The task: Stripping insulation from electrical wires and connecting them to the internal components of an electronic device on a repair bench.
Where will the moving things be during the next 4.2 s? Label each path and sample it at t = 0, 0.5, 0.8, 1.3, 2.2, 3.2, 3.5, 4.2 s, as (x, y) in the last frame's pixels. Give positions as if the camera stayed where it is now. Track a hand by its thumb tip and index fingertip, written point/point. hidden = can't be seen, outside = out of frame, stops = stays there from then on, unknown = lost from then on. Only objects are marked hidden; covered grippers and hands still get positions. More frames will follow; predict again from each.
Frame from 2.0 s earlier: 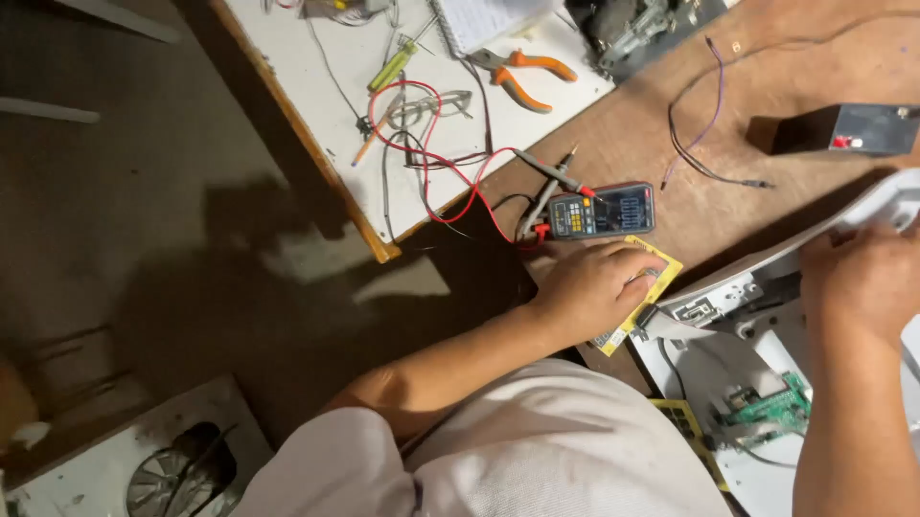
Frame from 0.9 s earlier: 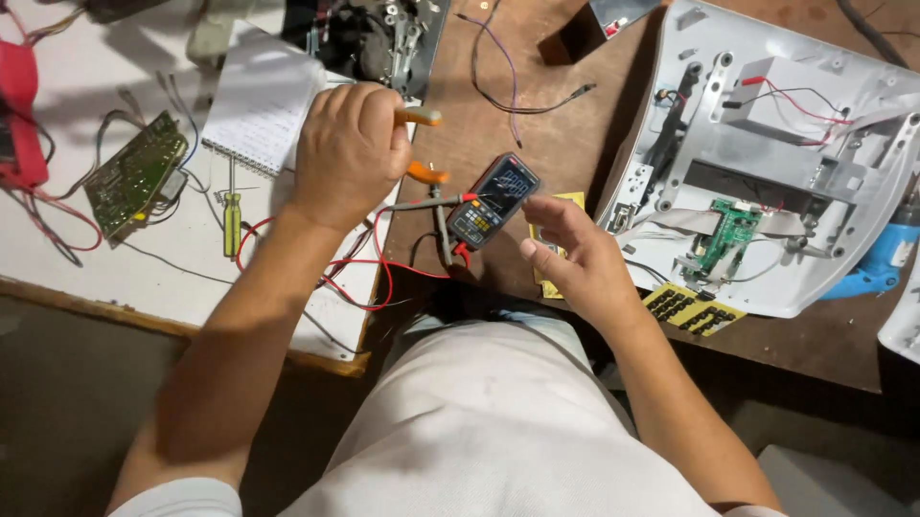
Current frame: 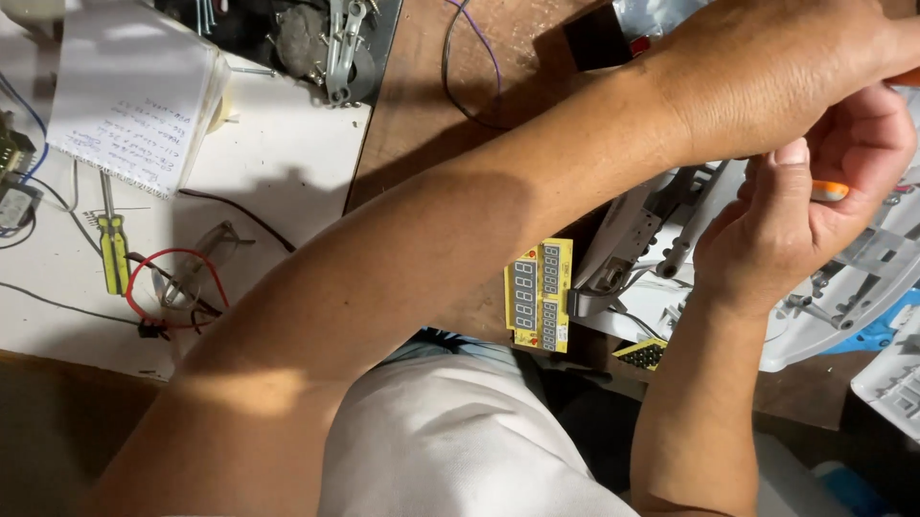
orange-handled pliers: (827, 165) (796, 156) (793, 133) (779, 120) (740, 128) (726, 138) (730, 139) (728, 123)
left hand: outside/(859, 65) (845, 100)/(847, 89) (827, 121)/(830, 122) (782, 119)/(768, 122) (658, 163)/(666, 138) (463, 115)/(454, 86) stops
right hand: (795, 136)/(843, 88) (762, 137)/(809, 90) (803, 160)/(896, 98) (796, 127)/(858, 71) (770, 127)/(820, 93) (810, 133)/(802, 133) (815, 141)/(804, 147) (760, 126)/(781, 103)

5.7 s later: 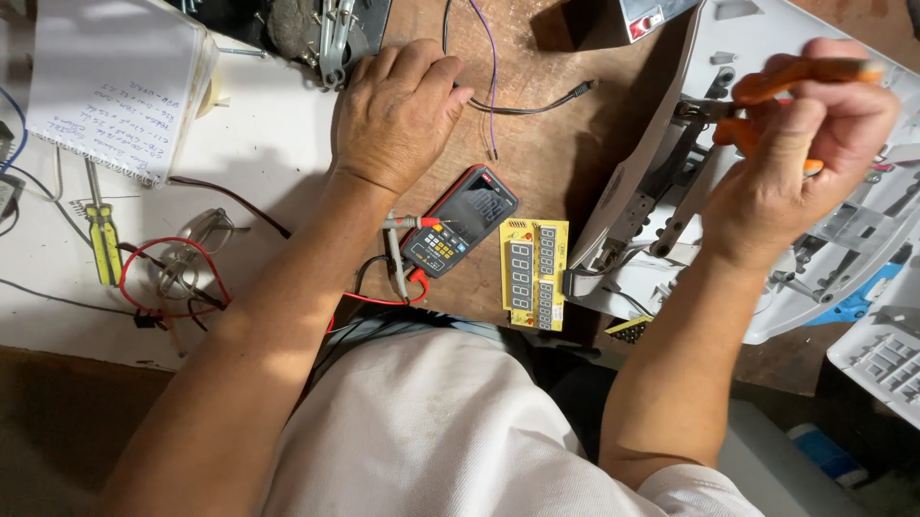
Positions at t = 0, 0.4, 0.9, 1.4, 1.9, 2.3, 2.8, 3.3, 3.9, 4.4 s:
orange-handled pliers: (747, 111) (797, 135) (454, 120) (355, 114) (344, 157) stops
left hand: (467, 94)/(450, 69) (466, 95)/(449, 70) (473, 162)/(451, 84) (353, 148)/(343, 107) (359, 296)/(342, 268) (386, 404)/(373, 386) (397, 393)/(384, 374) (396, 391)/(384, 371) (393, 390)/(383, 371) (418, 383)/(412, 363)
right hand: (808, 95)/(810, 96) outside/(900, 86) (520, 63)/(487, 81) (718, 103)/(717, 83) (673, 75)/(706, 52) (701, 85)/(693, 45) (678, 66)/(711, 22) (720, 79)/(699, 41) (724, 84)/(696, 49) (710, 70)/(715, 52)

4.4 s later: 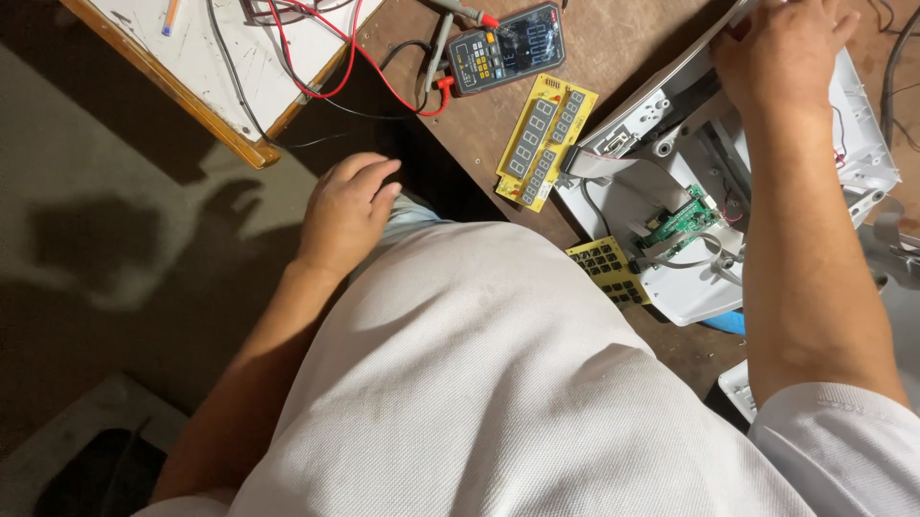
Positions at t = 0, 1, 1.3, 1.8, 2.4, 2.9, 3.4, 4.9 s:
left hand: (391, 185)/(395, 163) (740, 26)/(719, 52) (738, 28)/(713, 55) (730, 28)/(714, 55) stops
right hand: (739, 46)/(748, 34) (759, 56)/(733, 51) (756, 51)/(736, 48) (770, 35)/(740, 32) (758, 16)/(738, 37) (753, 28)/(737, 42) (767, 14)/(737, 23) (731, 74)/(744, 60)

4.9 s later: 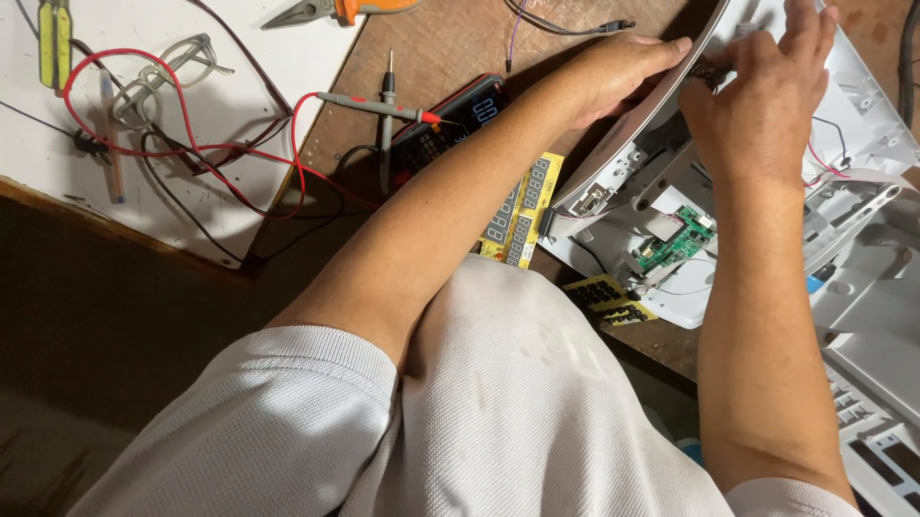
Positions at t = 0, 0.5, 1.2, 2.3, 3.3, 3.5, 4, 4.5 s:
left hand: (694, 40)/(692, 53) (693, 39)/(693, 52) (691, 43)/(685, 49) (677, 68)/(670, 59) (672, 70)/(679, 76) (661, 74)/(661, 65) (687, 57)/(686, 80) (679, 66)/(683, 77)
right hand: (706, 90)/(719, 72) (701, 77)/(714, 79) (716, 77)/(724, 81) (696, 85)/(709, 84) stops

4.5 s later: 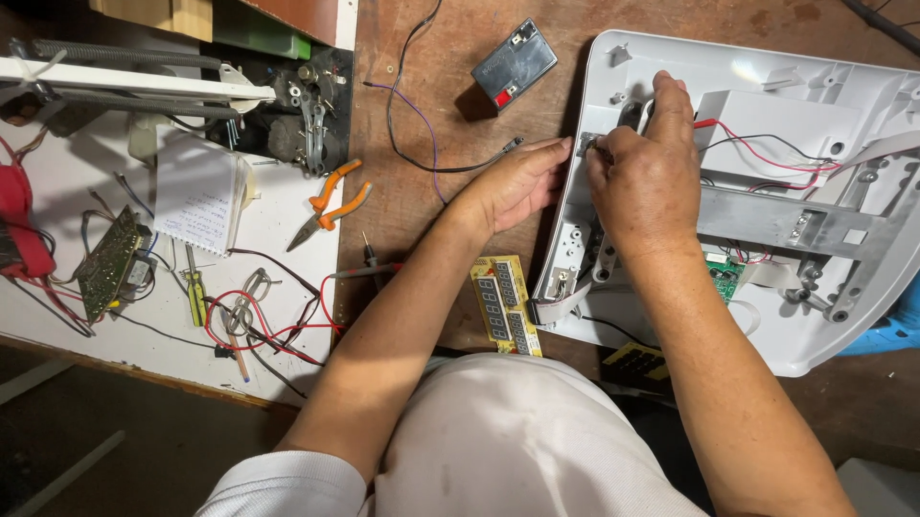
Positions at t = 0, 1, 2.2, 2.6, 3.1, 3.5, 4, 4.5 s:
left hand: (574, 144)/(597, 144) (573, 149)/(589, 136) (572, 155)/(584, 139) (574, 159)/(587, 143) (574, 156)/(588, 137) (587, 170)/(617, 143) (587, 196)/(600, 198) (602, 130)/(608, 130)
right hand: (596, 151)/(610, 150) (599, 153)/(606, 144) (603, 153)/(607, 149) (597, 153)/(614, 152) (642, 166)/(648, 126) (667, 157)/(663, 125) (665, 152)/(665, 123) (621, 150)/(678, 71)

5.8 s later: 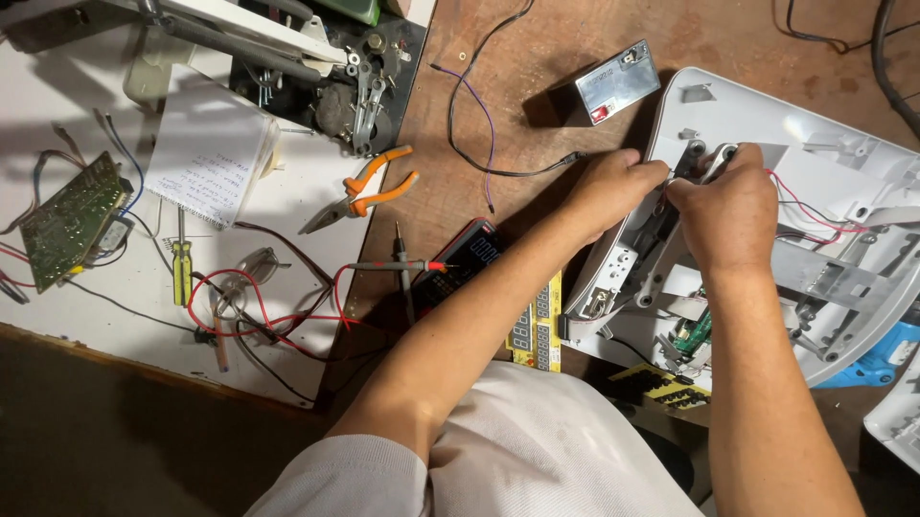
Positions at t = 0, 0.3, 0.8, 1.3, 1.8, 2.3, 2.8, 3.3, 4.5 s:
small power socket with wires: (671, 177) (670, 180) (670, 179) (660, 180) (665, 176) (641, 236) (637, 245) (623, 216) (634, 239)
left hand: (658, 170)/(640, 185) (659, 172)/(638, 186) (660, 176)/(638, 188) (668, 151)/(676, 158) (660, 148)/(667, 151) (653, 222)/(640, 201) (642, 256)/(639, 237) (618, 219)/(624, 196) (620, 247)/(653, 208)
right hand: (678, 190)/(714, 174) (678, 190)/(711, 176) (680, 192)/(714, 177) (686, 179)/(730, 146) (676, 194)/(677, 201) (638, 238)/(653, 239) (737, 272)/(739, 260) (670, 278)/(692, 262) (654, 231)/(671, 232)

